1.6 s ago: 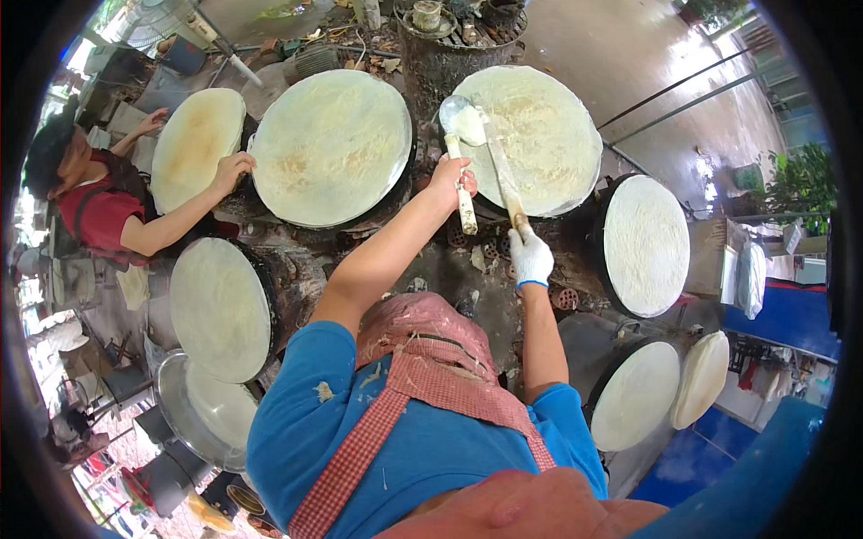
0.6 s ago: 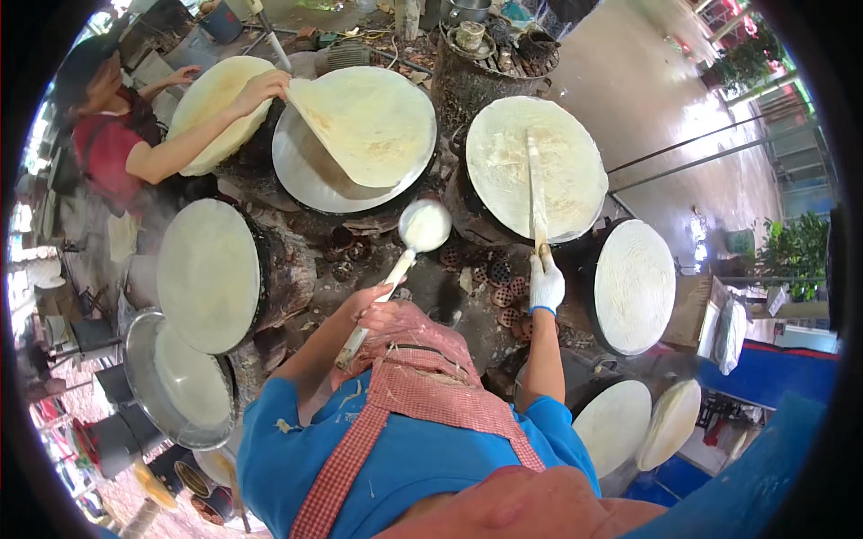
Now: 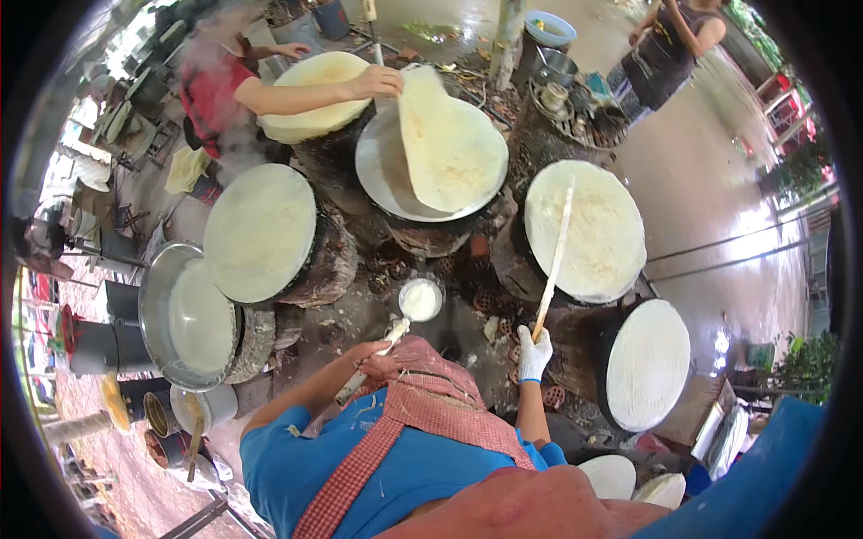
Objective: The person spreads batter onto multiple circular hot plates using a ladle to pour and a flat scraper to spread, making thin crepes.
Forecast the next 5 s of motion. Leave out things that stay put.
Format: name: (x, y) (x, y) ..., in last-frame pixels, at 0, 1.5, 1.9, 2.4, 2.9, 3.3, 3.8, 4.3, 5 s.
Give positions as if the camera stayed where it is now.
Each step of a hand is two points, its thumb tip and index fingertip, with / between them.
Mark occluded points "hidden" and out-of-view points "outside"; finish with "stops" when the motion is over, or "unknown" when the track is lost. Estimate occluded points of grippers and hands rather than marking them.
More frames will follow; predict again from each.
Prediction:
metal ladle with batter-coated handle: (401, 327) (195, 357) (234, 353) (114, 349) (143, 365) (173, 334) (375, 175) (418, 127) (342, 198)
long flat wooden scraper: (556, 263) (217, 286) (230, 324) (157, 299) (202, 323) (239, 317) (506, 234) (500, 151) (464, 163)
left hand: (386, 340)/(399, 342) (208, 374)/(208, 365) (244, 354)/(243, 362) (120, 349)/(124, 353) (142, 364)/(143, 371) (177, 344)/(180, 342) (374, 194)/(377, 190) (411, 153)/(413, 131) (334, 233)/(335, 204)
right hand: (521, 328)/(530, 327) (242, 274)/(250, 262) (243, 316)/(251, 301) (193, 310)/(200, 294) (229, 328)/(235, 323) (285, 344)/(294, 336) (514, 314)/(527, 307) (494, 224)/(503, 212) (461, 202)/(463, 198)

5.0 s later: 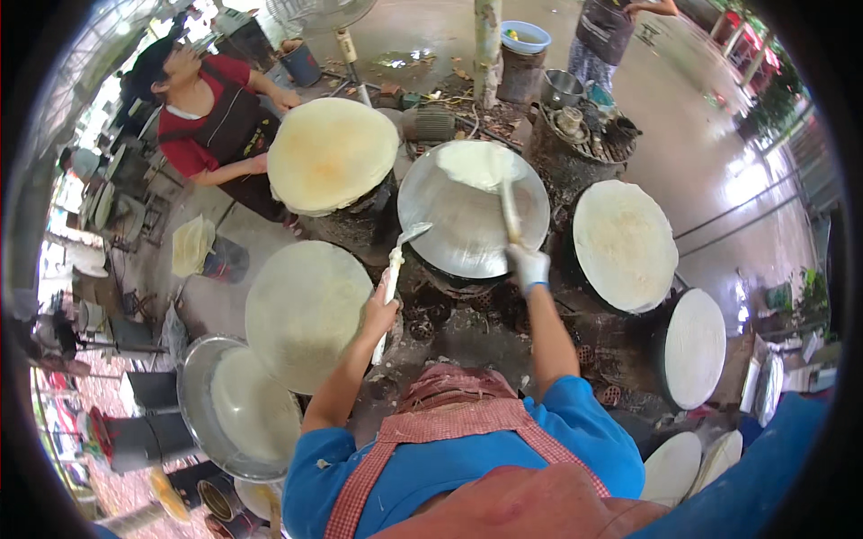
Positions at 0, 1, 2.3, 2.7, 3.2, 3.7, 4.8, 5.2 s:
metal ladle with batter-coated handle: (395, 265) (384, 335) (397, 391) (387, 392) (368, 392) (357, 405) (397, 382) (376, 377)
long flat wooden scraper: (510, 209) (510, 177) (460, 187) (555, 262) (473, 276) (513, 265) (507, 217) (488, 234)
left hand: (395, 303)/(388, 272) (402, 366)/(391, 351) (418, 417)/(399, 401) (403, 424)/(387, 403) (374, 428)/(369, 408) (362, 444)/(367, 414) (399, 400)/(396, 415) (377, 399)/(369, 413)
right hand: (515, 249)/(514, 243) (538, 225)/(531, 225) (521, 205)/(512, 202) (626, 269)/(618, 266) (496, 330)/(503, 322) (528, 312)/(531, 304) (515, 258)/(513, 252) (507, 290)/(508, 281)

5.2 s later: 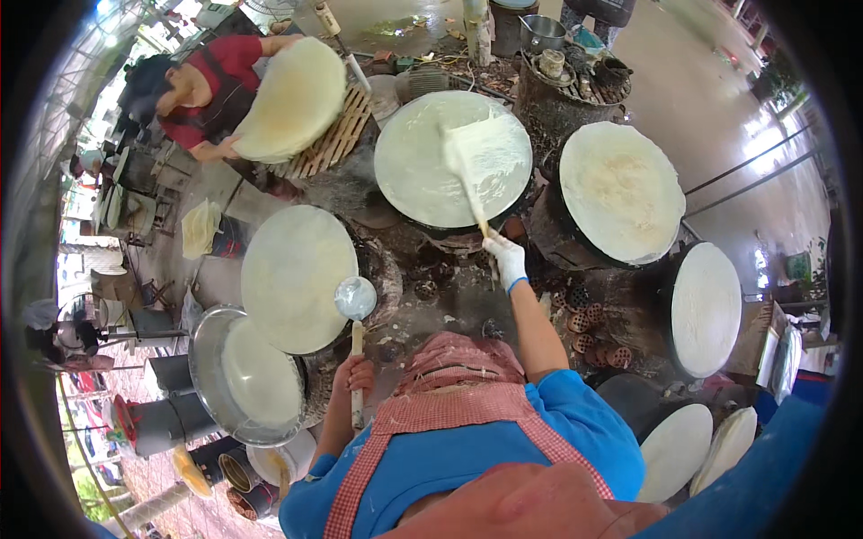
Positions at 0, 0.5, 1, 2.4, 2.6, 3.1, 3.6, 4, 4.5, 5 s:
metal ladle with batter-coated handle: (357, 336) (355, 296) (415, 212) (492, 327) (491, 317) (492, 306) (526, 317) (616, 368) (602, 371) (538, 381)
long flat wooden scraper: (469, 186) (485, 184) (503, 224) (712, 206) (685, 189) (686, 126) (792, 284) (797, 397) (738, 405) (733, 372)
large thin crepe: (622, 191) (622, 191) (622, 191) (622, 191) (618, 194) (630, 179) (728, 325) (757, 480) (735, 461) (730, 462)
left hand: (359, 358)/(351, 373) (355, 315)/(350, 331) (434, 221)/(424, 219) (478, 342)/(495, 338) (479, 333)/(495, 331) (482, 316)/(466, 330) (511, 319)/(496, 329) (601, 368)/(613, 376) (586, 375)/(597, 383) (522, 394)/(535, 394)
right hand: (493, 243)/(495, 233) (521, 216)/(524, 208) (523, 266)/(533, 266) (673, 243)/(671, 249) (666, 233)/(665, 239) (677, 197)/(680, 202) (753, 340)/(749, 344) (779, 459)/(778, 459) (715, 454)/(716, 454) (699, 415)/(702, 415)

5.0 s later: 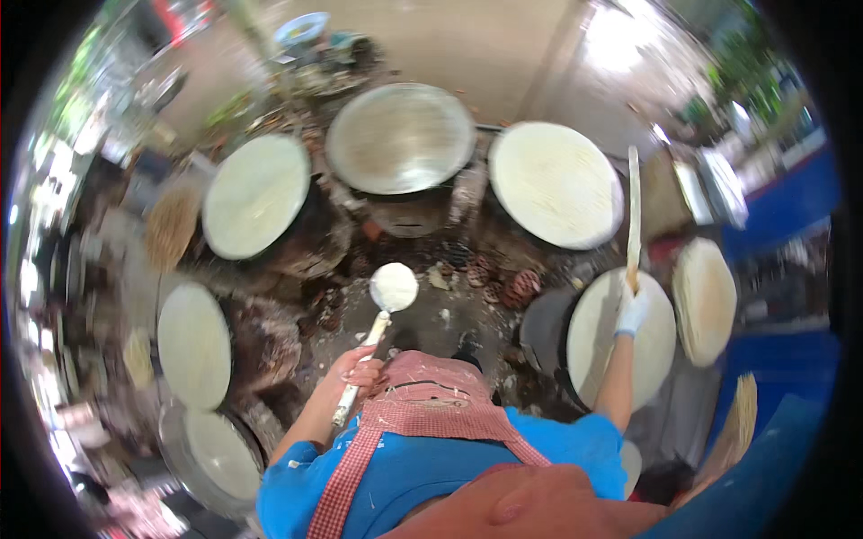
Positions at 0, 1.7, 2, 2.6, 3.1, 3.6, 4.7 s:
metal ladle with batter-coated handle: (378, 327) (232, 469) (149, 513) (162, 484) (267, 363) (387, 121) (289, 244)
long flat wooden scraper: (634, 220) (239, 438) (147, 450) (194, 421) (353, 340) (474, 150) (418, 114)
left hand: (370, 346)/(381, 341) (238, 472)/(237, 466) (155, 514)/(152, 511) (175, 492)/(177, 491) (266, 359)/(269, 362) (395, 144)/(389, 133) (294, 276)/(285, 255)
right hand: (623, 283)/(631, 282) (249, 432)/(254, 416) (167, 434)/(169, 419) (230, 418)/(237, 406) (408, 362)/(422, 350) (502, 218)/(511, 200) (426, 163)/(431, 159)

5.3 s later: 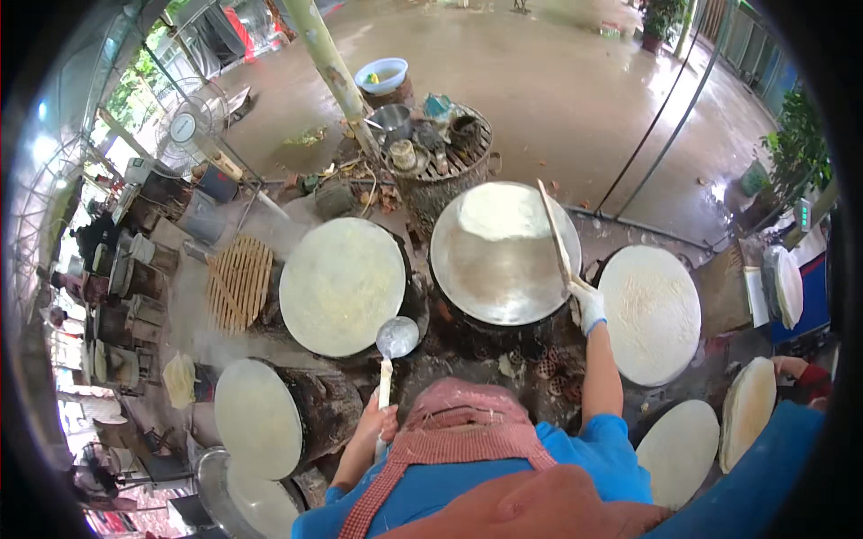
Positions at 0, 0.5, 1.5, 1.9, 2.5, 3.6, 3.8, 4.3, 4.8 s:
metal ladle with batter-coated handle: (386, 375) (399, 391) (397, 405) (397, 412) (376, 416) (365, 423) (374, 417) (403, 413) (370, 405)
long flat wooden scraper: (556, 236) (498, 247) (506, 273) (506, 284) (576, 326) (496, 310) (553, 297) (563, 230) (565, 272)
left hand: (397, 409)/(386, 386) (409, 419)/(400, 405) (409, 430)/(402, 417) (406, 437)/(406, 431) (380, 440)/(379, 437) (363, 451)/(368, 432) (371, 447)/(382, 428) (383, 438)/(387, 429) (370, 432)/(370, 426)
right hand: (558, 292)/(552, 283) (547, 290)/(541, 284) (566, 280)/(557, 277) (572, 283)/(568, 286) (623, 367)/(615, 355) (518, 356)/(525, 350) (553, 347)/(557, 343) (569, 282)/(571, 278) (551, 328)/(553, 319)

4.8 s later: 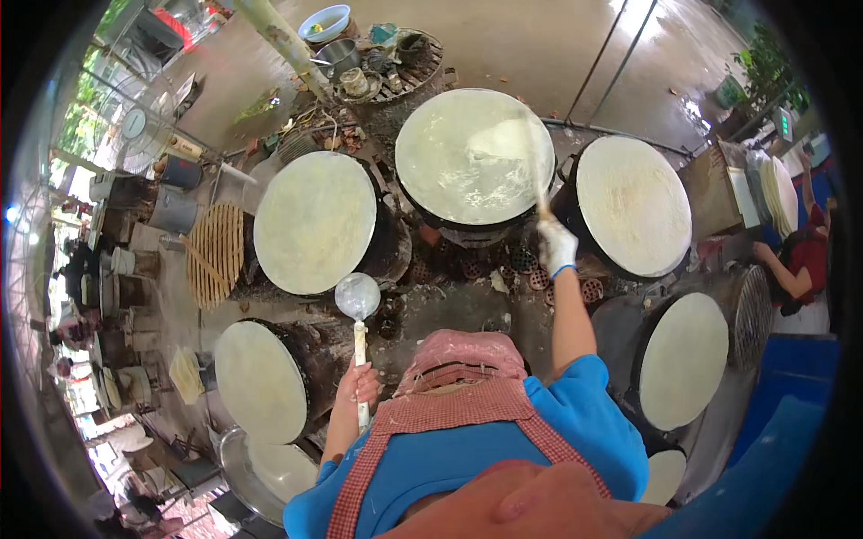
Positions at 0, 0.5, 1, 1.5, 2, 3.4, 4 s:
metal ladle with batter-coated handle: (360, 337) (365, 321) (409, 210) (417, 257) (450, 311) (497, 311) (545, 311)
long flat wooden scraper: (537, 168) (512, 165) (544, 196) (481, 228) (570, 270) (592, 198) (823, 258)
large thin crepe: (634, 205) (634, 205) (634, 205) (634, 205) (634, 205) (627, 197) (760, 212)
left hand: (365, 365)/(364, 359) (365, 335)/(358, 351) (426, 225)/(416, 221) (425, 270)/(424, 268) (443, 330)/(454, 327) (492, 321)/(483, 331) (534, 321)/(529, 333)
right hand: (533, 227)/(533, 219) (534, 206)/(538, 201) (556, 249)/(565, 251) (516, 305)/(524, 290) (576, 353)/(585, 346) (648, 239)/(647, 235) (785, 270)/(785, 270)

